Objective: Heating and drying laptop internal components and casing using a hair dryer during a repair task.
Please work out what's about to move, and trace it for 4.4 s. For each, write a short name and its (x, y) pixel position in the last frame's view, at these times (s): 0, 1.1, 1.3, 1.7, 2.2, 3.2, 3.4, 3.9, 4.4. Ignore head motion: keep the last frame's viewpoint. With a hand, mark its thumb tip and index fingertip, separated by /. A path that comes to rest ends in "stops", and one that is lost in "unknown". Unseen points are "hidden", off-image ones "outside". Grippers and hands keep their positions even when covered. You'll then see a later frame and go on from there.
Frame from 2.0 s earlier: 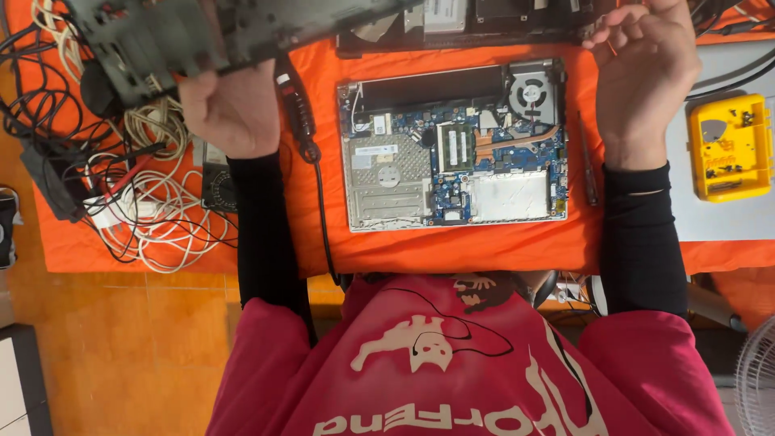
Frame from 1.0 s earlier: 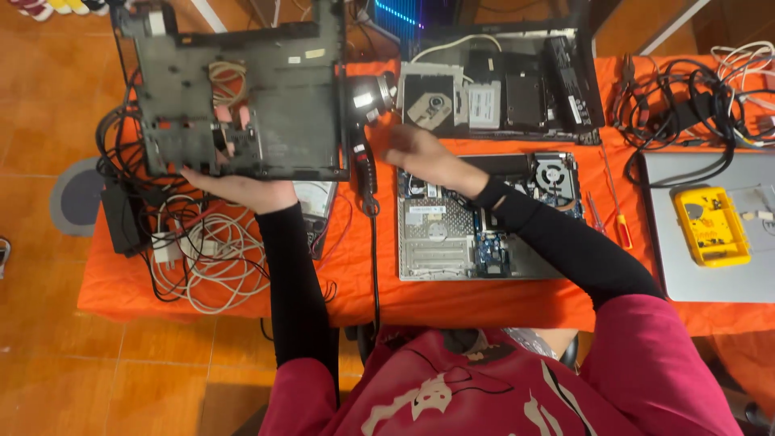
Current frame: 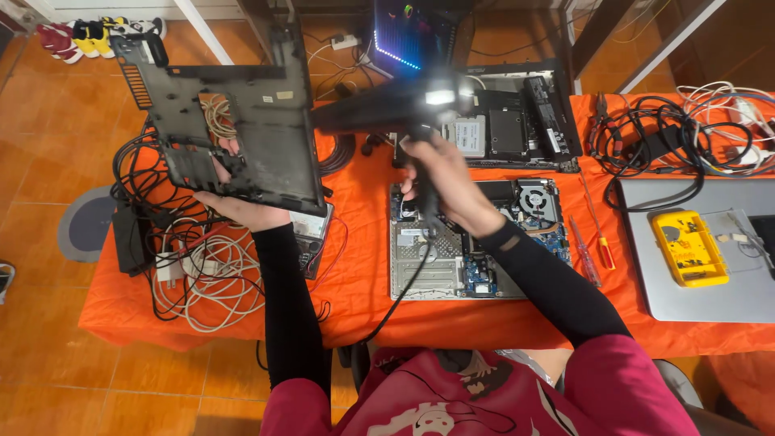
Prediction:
laptop bottom casing: (228, 119) (342, 128) (344, 128) (351, 131) (350, 128) stops
black hair dryer: (400, 109) (557, 234) (563, 231) (561, 226) (577, 229) (575, 230) (574, 231) (568, 230) (563, 230)
left hand: (194, 196)/(214, 142) (265, 158)/(318, 140) (265, 161)/(321, 136) (271, 162)/(333, 137) (270, 159)/(328, 132) (267, 159)/(328, 134) (267, 158)/(329, 133) (267, 158)/(331, 135) (266, 157)/(326, 130)
right hand: (408, 145)/(405, 145) (522, 259)/(525, 255) (527, 258)/(530, 256) (527, 253)/(534, 252) (539, 252)/(549, 246) (537, 252)/(540, 259) (535, 254)/(538, 258) (532, 256)/(534, 262) (528, 257)/(532, 264)

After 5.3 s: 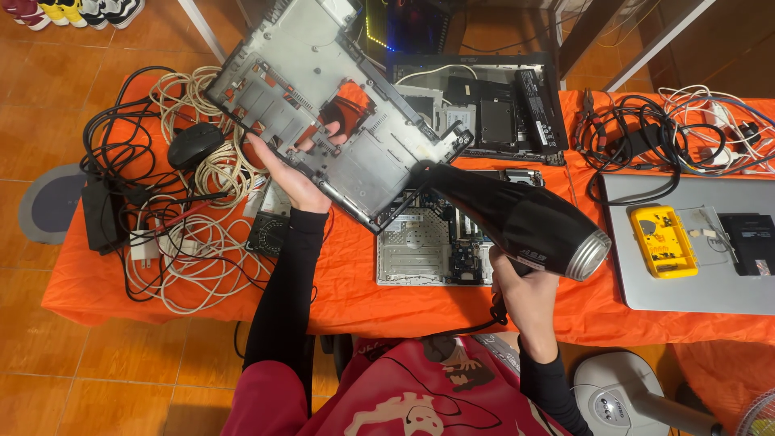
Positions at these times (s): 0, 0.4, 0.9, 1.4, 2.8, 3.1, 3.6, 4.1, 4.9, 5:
black hair dryer: (523, 220) (517, 220) (517, 220) (517, 221) (530, 218) (538, 216) (545, 215) (548, 214) stops
left hand: (248, 139)/(303, 113) (249, 139)/(309, 116) (248, 139)/(308, 115) (247, 139)/(299, 112) (245, 141)/(306, 115) (246, 140)/(298, 111) (247, 140)/(309, 117) (248, 141)/(304, 113) (250, 140)/(318, 123) (250, 140)/(321, 124)
right hand: (494, 250)/(498, 256) (489, 252)/(491, 259) (489, 253)/(492, 257) (490, 253)/(492, 258) (498, 248)/(504, 249) (503, 246)/(510, 244) (508, 245)/(513, 244) (510, 243)/(518, 240) (515, 240)/(517, 244) (516, 240)/(518, 246)

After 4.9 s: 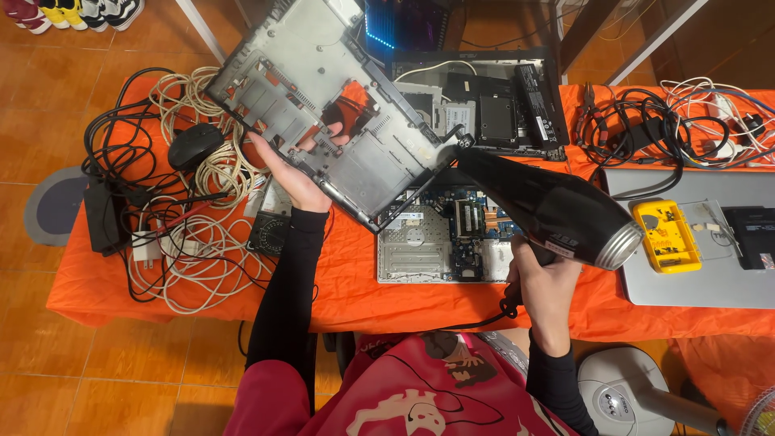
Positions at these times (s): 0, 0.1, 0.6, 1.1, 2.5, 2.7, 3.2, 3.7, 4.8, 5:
black hair dryer: (553, 210) (553, 209) (547, 211) (546, 212) (540, 212) (538, 213) (541, 212) (538, 211) (544, 209) (544, 209)
left hand: (249, 140)/(317, 122) (249, 140)/(321, 123) (249, 139)/(318, 122) (249, 140)/(316, 119) (252, 139)/(313, 115) (251, 139)/(312, 115) (251, 139)/(315, 119) (253, 139)/(319, 120) (253, 137)/(311, 109) (253, 139)/(305, 109)

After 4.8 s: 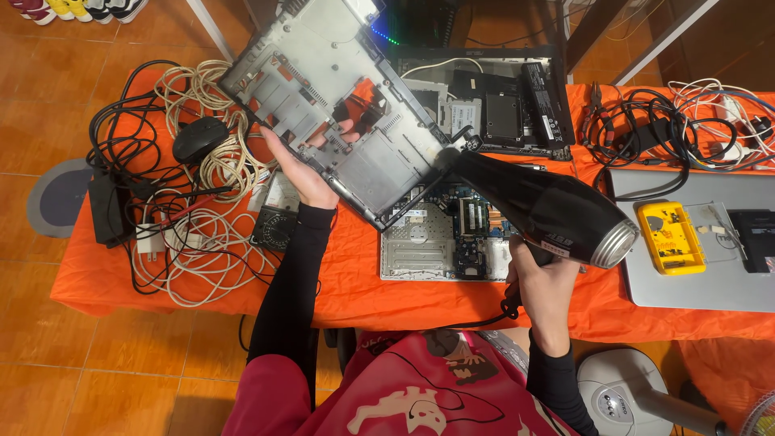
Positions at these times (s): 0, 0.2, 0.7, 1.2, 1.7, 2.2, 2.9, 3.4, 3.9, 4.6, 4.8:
laptop bottom casing: (343, 109) (343, 109) (341, 109) (341, 108) (341, 108) (342, 108) (341, 108) (340, 108) (339, 110) (320, 111) (327, 119)
black hair dryer: (549, 210) (549, 209) (549, 209) (549, 209) (550, 210) (549, 209) (548, 208) (551, 208) (557, 202) (481, 219) (467, 219)
left hand: (258, 133)/(316, 106) (258, 135)/(310, 106) (258, 134)/(317, 107) (258, 135)/(315, 106) (259, 134)/(316, 105) (259, 133)/(314, 106) (259, 133)/(318, 110) (258, 134)/(318, 109) (260, 136)/(326, 116) (249, 146)/(309, 116) (254, 144)/(295, 105)
right hand: (515, 238)/(521, 238) (514, 239)/(520, 237) (515, 239)/(518, 240) (514, 241)/(520, 240) (516, 240)/(522, 239) (515, 240)/(520, 241) (514, 239)/(517, 240) (516, 239)/(518, 242) (521, 231)/(532, 224) (464, 254)/(467, 247) (451, 254)/(451, 248)

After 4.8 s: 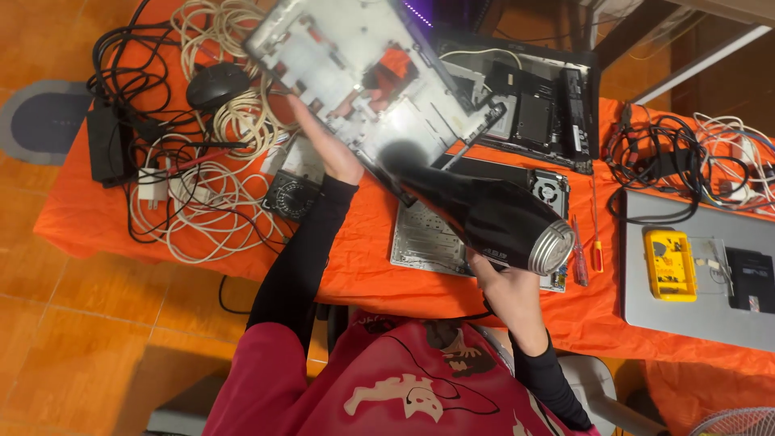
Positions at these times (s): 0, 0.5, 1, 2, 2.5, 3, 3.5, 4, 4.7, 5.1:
laptop bottom casing: (367, 87) (372, 85) (387, 97) (365, 73) (360, 68) (360, 71) (366, 72) (367, 72) (366, 71) (354, 64)
black hair dryer: (494, 218) (457, 178) (498, 90) (542, 76) (568, 61) (560, 62) (616, 56) (553, 71) (555, 72) (534, 85)
left hand: (287, 101)/(333, 66) (307, 117)/(375, 121) (329, 130)/(317, 106) (315, 106)/(341, 87) (297, 103)/(328, 94) (299, 108)/(320, 93) (300, 104)/(331, 94) (307, 106)/(336, 104) (308, 110)/(321, 92) (300, 114)/(326, 99)
right hand: (472, 252)/(472, 245) (446, 222)/(445, 197) (472, 147)/(478, 119) (516, 119)/(518, 102) (539, 107)/(537, 102) (534, 106)/(535, 102) (574, 96)/(595, 68) (540, 115)/(548, 85) (539, 116)/(545, 90) (530, 132)/(531, 106)

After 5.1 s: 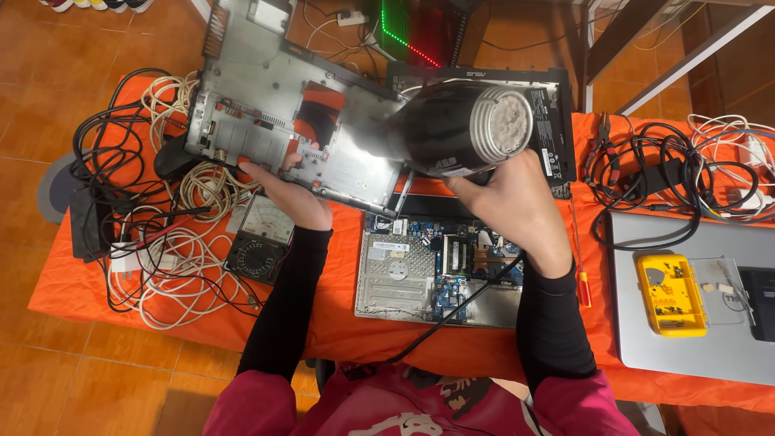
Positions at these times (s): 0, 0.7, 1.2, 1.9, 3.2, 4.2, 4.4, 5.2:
laptop bottom casing: (297, 111) (302, 115) (309, 120) (336, 130) (380, 144) (384, 156) stops
black hair dryer: (451, 128) (453, 135) (465, 123) (533, 120) (542, 73) stops
left hand: (245, 169)/(276, 148) (247, 168)/(282, 153) (257, 180)/(298, 168) (277, 181)/(323, 177) (333, 169)/(339, 143) (332, 181)/(344, 158) (329, 180)/(342, 159) (327, 182)/(336, 157)
right hand: (454, 176)/(452, 150) (452, 181)/(448, 155) (435, 171)/(443, 140) (470, 161)/(476, 153) (492, 122)/(504, 116) (496, 119)/(500, 123) (496, 119)/(502, 124) (491, 123)/(492, 130)

